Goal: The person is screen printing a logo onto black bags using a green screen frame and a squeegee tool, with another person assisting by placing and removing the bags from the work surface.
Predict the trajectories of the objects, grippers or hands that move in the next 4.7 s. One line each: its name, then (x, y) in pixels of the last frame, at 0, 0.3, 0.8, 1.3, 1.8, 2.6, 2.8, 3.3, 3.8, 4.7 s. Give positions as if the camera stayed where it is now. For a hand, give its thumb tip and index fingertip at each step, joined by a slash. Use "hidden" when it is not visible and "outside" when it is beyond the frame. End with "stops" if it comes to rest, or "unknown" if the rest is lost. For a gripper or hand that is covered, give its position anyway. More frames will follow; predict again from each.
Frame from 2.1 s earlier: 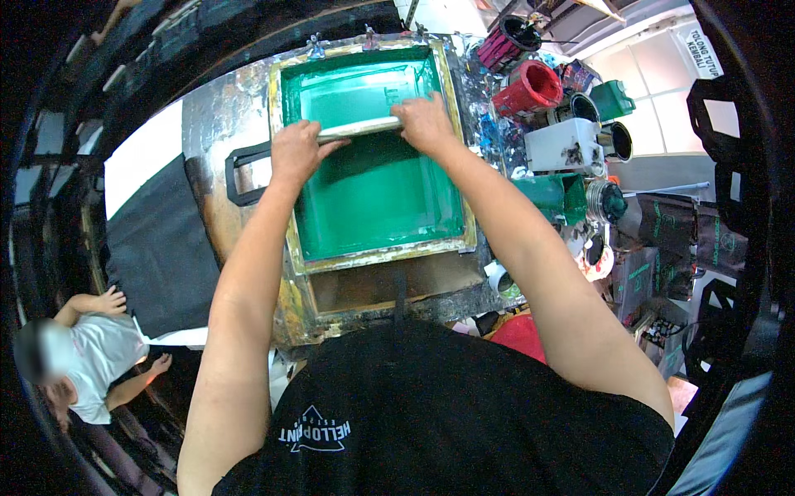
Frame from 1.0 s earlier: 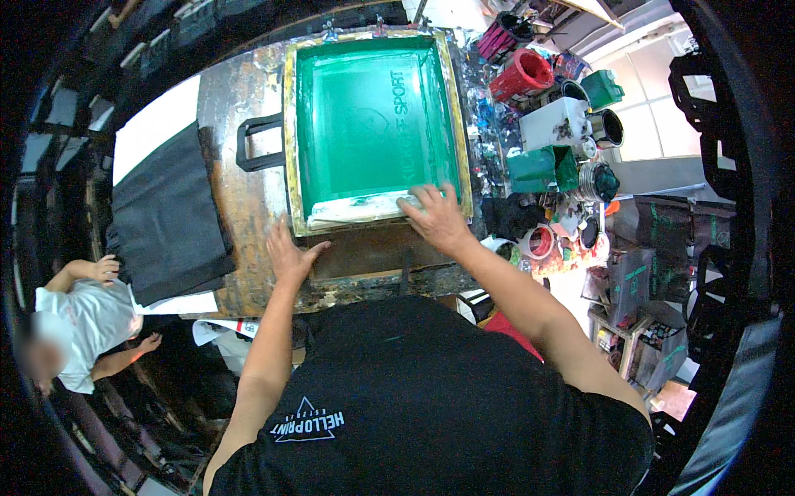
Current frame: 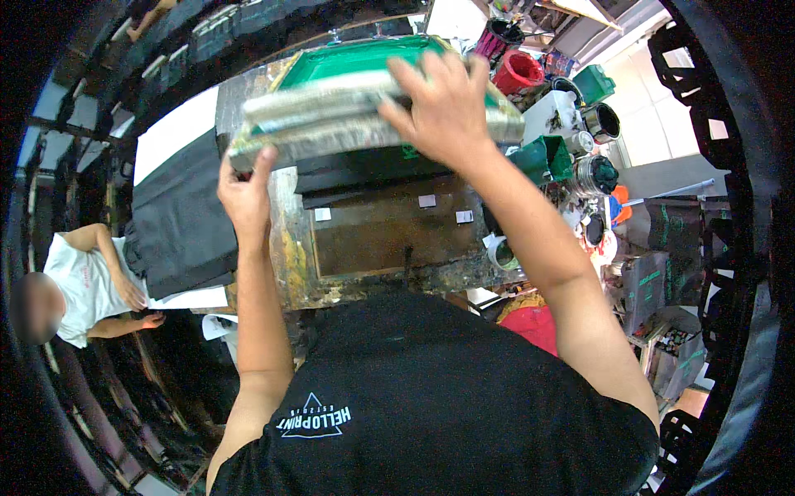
wooden squeegee: (354, 97) (345, 13) outside (342, 7) (336, 11) (335, 9) (341, 5) (343, 14) (340, 2) (338, 29)
green screen printing frame: (373, 99) (368, 56) (366, 35) (366, 44) (365, 46) (360, 49) (370, 42) (367, 53) (367, 36) (365, 64)
black tote bag: (373, 174) (373, 174) (386, 113) (264, 187) (79, 423) (79, 423) (79, 423) (79, 423) hidden hidden
black tote bag: (184, 217) (184, 217) (184, 217) (184, 217) (184, 217) (183, 223) (204, 201) (349, 159) (375, 134) (269, 144)
left hand: (271, 146)/(251, 135) (298, 154)/(252, 148) (310, 179)/(295, 179) (179, 234)/(171, 227) (251, 241)/(248, 244) (215, 211)/(212, 216) (259, 170)/(256, 173) (381, 212)/(362, 188) (412, 224)/(399, 178) (308, 149)/(311, 130)
right hand: (385, 102)/(394, 66) outside outside outside (373, 0)/outside (373, 3)/outside (379, 1)/outside (364, 7)/outside outside (367, 25)/outside

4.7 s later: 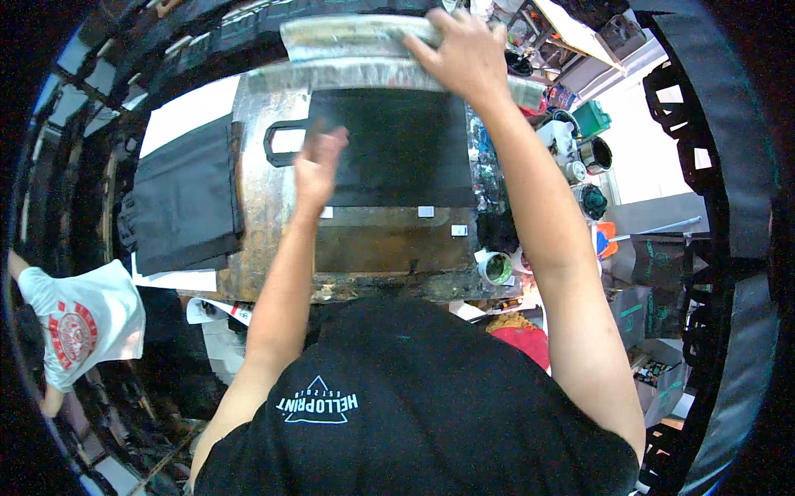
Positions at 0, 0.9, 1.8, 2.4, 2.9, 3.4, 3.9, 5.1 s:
wooden squeegee: (379, 37) (382, 183) (379, 79) (379, 81) (382, 76) (383, 109) (381, 170) (383, 215)
green screen printing frame: (391, 74) (390, 141) (391, 151) (387, 140) stops
left hand: (332, 140)/(332, 127) (278, 207)/(314, 210) (284, 214)/(316, 224) (329, 130)/(316, 131) (372, 78)/(348, 75) (366, 114)/(343, 107) (359, 179)/(341, 168) (322, 240)/(306, 211)
right hand: (405, 38)/(432, 16) (405, 196)/(404, 169) (401, 89)/(396, 67) (403, 87)/(396, 67) (414, 89)/(415, 77) (418, 119)/(417, 107) (417, 183)/(418, 168) (415, 229)/(408, 208)

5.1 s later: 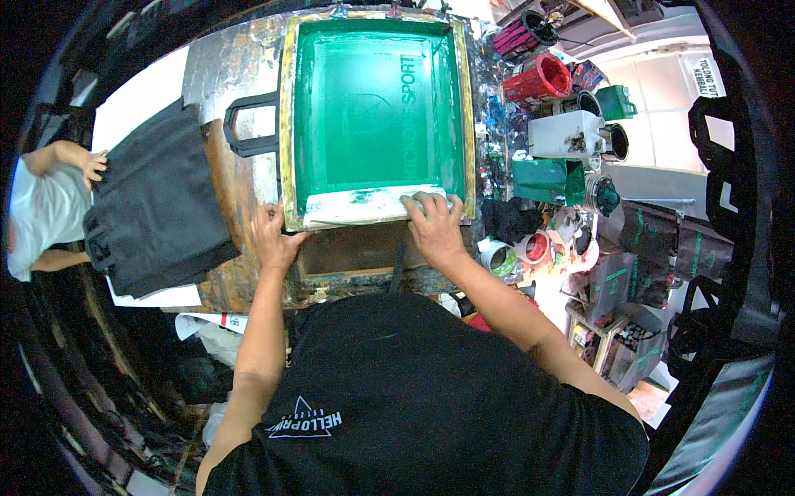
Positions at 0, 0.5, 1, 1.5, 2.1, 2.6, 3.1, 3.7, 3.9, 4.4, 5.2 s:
wooden squeegee: (375, 206) (377, 182) outside outside outside outside outside outside outside outside outside
green screen printing frame: (376, 118) (388, 114) (414, 30) (419, 9) (396, 14) (392, 10) (397, 16) (411, 11) (414, 6) (409, 10) (419, 6)
black tote bag: (250, 124) (250, 124) (250, 124) (371, 114) (189, 210) (110, 242) (110, 242) (110, 242) (110, 242) hidden hidden
black tote bag: (161, 202) (161, 202) (161, 202) (161, 202) (161, 202) (161, 202) (161, 202) (144, 200) (146, 192) (308, 141) (376, 119)
left hand: (306, 232)/(283, 202) (296, 213)/(263, 184) (291, 154)/(249, 143) (270, 144)/(266, 144) (111, 274)/(100, 291) (333, 265)/(323, 255) (229, 230)/(192, 225) (191, 221)/(185, 218) (193, 193)/(194, 187) (392, 213)/(377, 172) (410, 228)/(403, 174)
right hand: (413, 220)/(405, 198) (426, 195)/(421, 162) outside outside outside outside outside outside outside outside outside

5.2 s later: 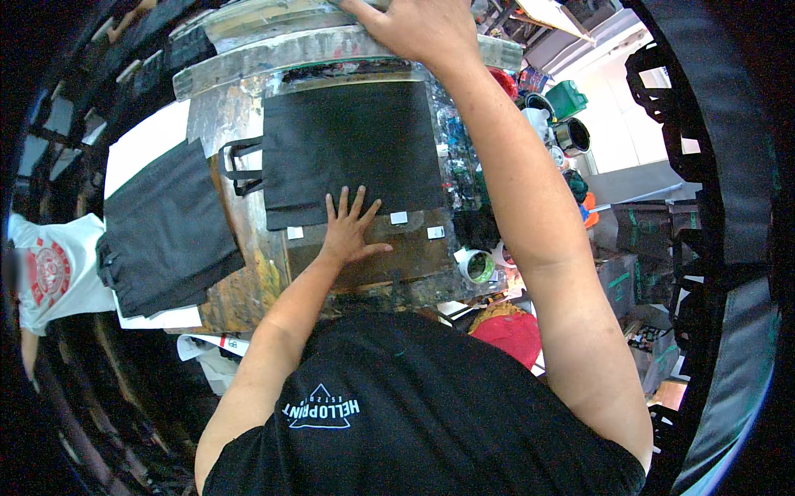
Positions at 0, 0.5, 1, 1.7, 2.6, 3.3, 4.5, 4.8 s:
wooden squeegee: (317, 15) (322, 22) (340, 147) (345, 197) (339, 79) (333, 80) (346, 157) (350, 199)
green screen printing frame: (345, 47) (348, 57) (340, 125) (348, 142) (355, 154) (350, 147) stops
black tote bag: (353, 155) (352, 149) (241, 162) stops
left hand: (389, 248)/(378, 200) (390, 252)/(379, 209) (200, 217)/(258, 182) (248, 232)/(285, 224) (255, 239)/(290, 237) (311, 108)/(293, 86) (314, 175)/(302, 160) (316, 219)/(307, 200)
right hand: outside (349, 21)/(389, 0) (385, 158)/(387, 124) (387, 208)/(380, 179) (372, 88)/(367, 64) (374, 78)/(361, 65) (385, 161)/(382, 147) (393, 199)/(389, 188)

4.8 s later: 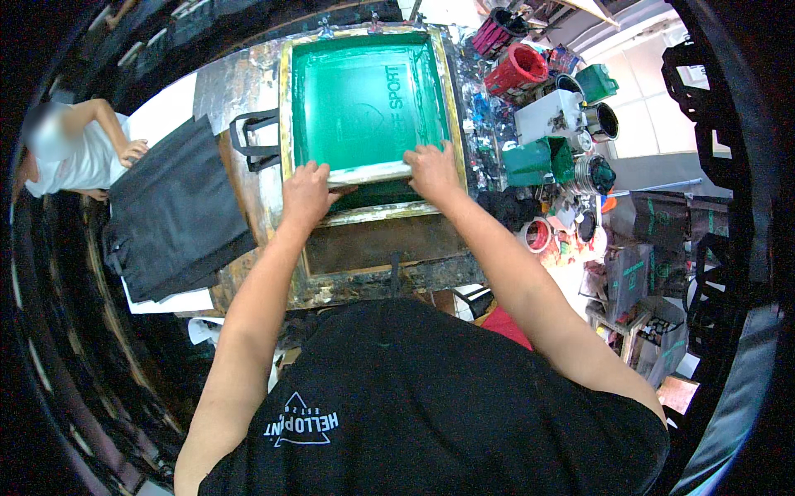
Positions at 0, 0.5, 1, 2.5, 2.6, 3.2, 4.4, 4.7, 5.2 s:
wooden squeegee: (369, 175) (371, 196) (368, 204) outside outside outside (340, 2) outside outside
green screen printing frame: (370, 122) (370, 122) (370, 122) (368, 35) (369, 31) (368, 36) (376, 41) (386, 34) (393, 20)
black tote bag: (253, 139) (253, 139) (253, 139) (373, 125) (373, 122) (270, 149) (104, 181) stops
left hand: (332, 195)/(323, 176) (342, 222)/(329, 194) (312, 235)/(286, 200) (312, 184)/(270, 178) (311, 186)/(275, 178) (162, 192)/(155, 188) (309, 268)/(268, 260) (297, 262)/(268, 254) (248, 222)/(221, 207)
right hand: (415, 176)/(410, 164) (410, 207)/(407, 178) (409, 218)/(387, 196) outside outside outside (368, 2)/outside outside outside

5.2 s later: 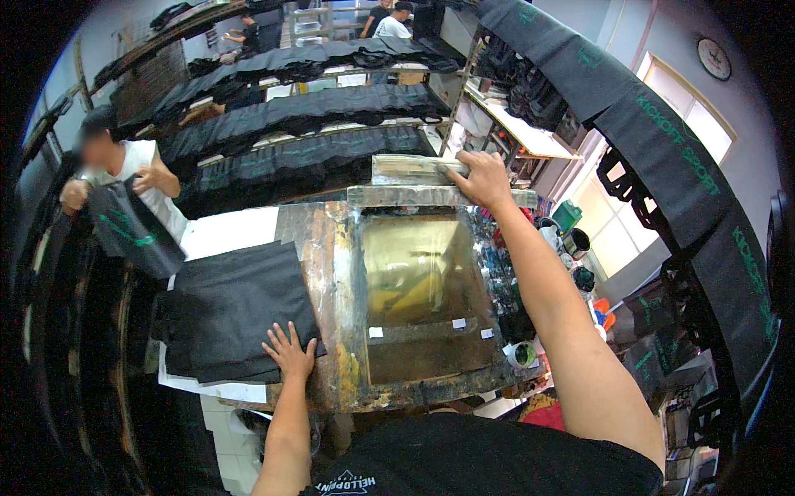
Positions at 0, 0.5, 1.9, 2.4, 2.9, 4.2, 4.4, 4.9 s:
wooden squeegee: (426, 170) (419, 166) (429, 160) (426, 160) (419, 284) (402, 254) (398, 239) (398, 212)
green screen printing frame: (439, 196) (436, 193) (443, 185) (439, 189) (425, 258) (417, 269) (417, 271) (411, 273)
black tote bag: (240, 312) (233, 308) hidden (417, 277) (328, 277) stops
left hand: (312, 340)/(289, 323) (283, 323)/(279, 319) unknown
right hand: (446, 172)/(460, 163) (440, 167)/(455, 160) (441, 151)/(464, 156) (440, 158)/(455, 149) (452, 290)/(447, 266) (428, 262)/(424, 244) (426, 243)/(418, 231) (420, 219)/(415, 208)

